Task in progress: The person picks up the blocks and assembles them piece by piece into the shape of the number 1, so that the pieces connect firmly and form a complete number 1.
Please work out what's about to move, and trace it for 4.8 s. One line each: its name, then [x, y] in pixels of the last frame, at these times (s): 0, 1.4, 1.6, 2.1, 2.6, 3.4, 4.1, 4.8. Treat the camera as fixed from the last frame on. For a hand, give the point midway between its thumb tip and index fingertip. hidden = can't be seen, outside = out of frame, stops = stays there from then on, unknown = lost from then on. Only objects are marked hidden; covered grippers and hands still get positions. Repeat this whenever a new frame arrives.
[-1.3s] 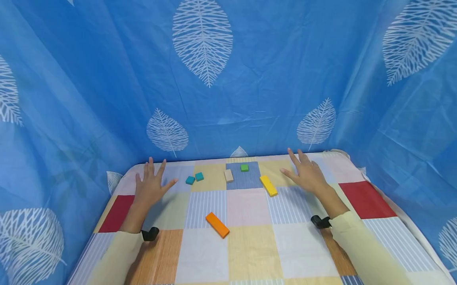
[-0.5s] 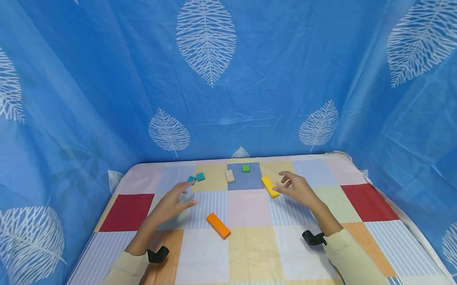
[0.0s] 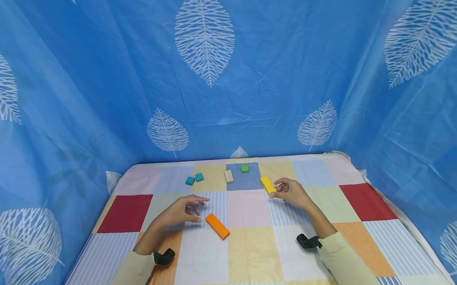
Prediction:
long orange block: [218, 226] [218, 226] [217, 225] [220, 226] [224, 229] [239, 229] [253, 231] [253, 232]
long yellow block: [268, 186] [268, 185] [269, 186] [268, 187] [266, 189] [261, 192] [254, 199] [252, 201]
left hand: [205, 211] [213, 221] [213, 222] [214, 224] [219, 227] [233, 230] [246, 235] [245, 236]
right hand: [275, 190] [274, 193] [275, 193] [275, 195] [274, 196] [270, 197] [262, 205] [260, 210]

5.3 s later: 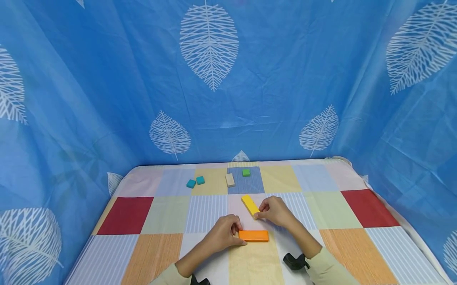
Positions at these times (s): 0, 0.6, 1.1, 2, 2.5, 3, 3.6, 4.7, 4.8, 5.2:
long orange block: [253, 235] [253, 236] [253, 236] [253, 236] [252, 235] [251, 231] [250, 228] stops
left hand: [245, 240] [246, 235] [244, 232] [244, 236] [243, 236] [242, 233] [241, 230] stops
right hand: [259, 216] [261, 203] [254, 197] [251, 198] [251, 200] [251, 201] stops

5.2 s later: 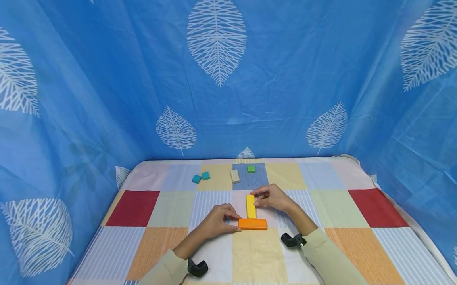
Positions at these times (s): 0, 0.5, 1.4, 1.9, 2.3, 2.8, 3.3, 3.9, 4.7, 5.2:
right hand: [254, 200] [254, 200] [254, 200] [254, 199] [254, 200] [254, 195] [251, 185] [240, 176] [236, 175] [235, 177]

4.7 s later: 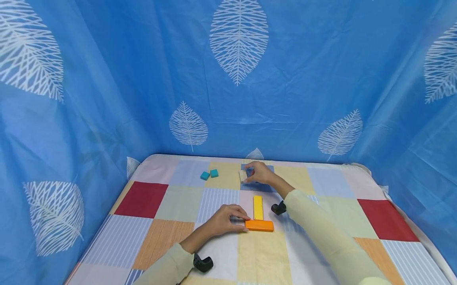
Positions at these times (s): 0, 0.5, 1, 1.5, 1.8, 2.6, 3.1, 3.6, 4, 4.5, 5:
beige wooden block: [243, 176] [243, 177] [243, 176] [244, 174] [244, 173] [247, 178] [253, 181] [258, 184] stops
right hand: [245, 175] [244, 177] [244, 177] [245, 175] [245, 174] [248, 178] [254, 183] [260, 185] [262, 186] [262, 187] [264, 184]

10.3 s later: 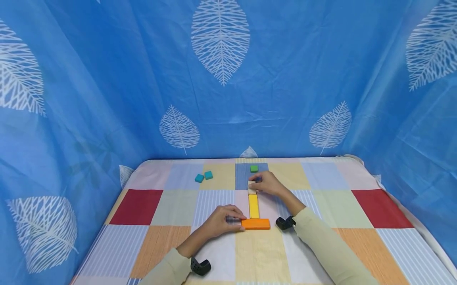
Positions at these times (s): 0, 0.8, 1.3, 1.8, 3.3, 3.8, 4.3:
right hand: [250, 184] [249, 186] [249, 186] [252, 178] [258, 168] [258, 169] [256, 171]

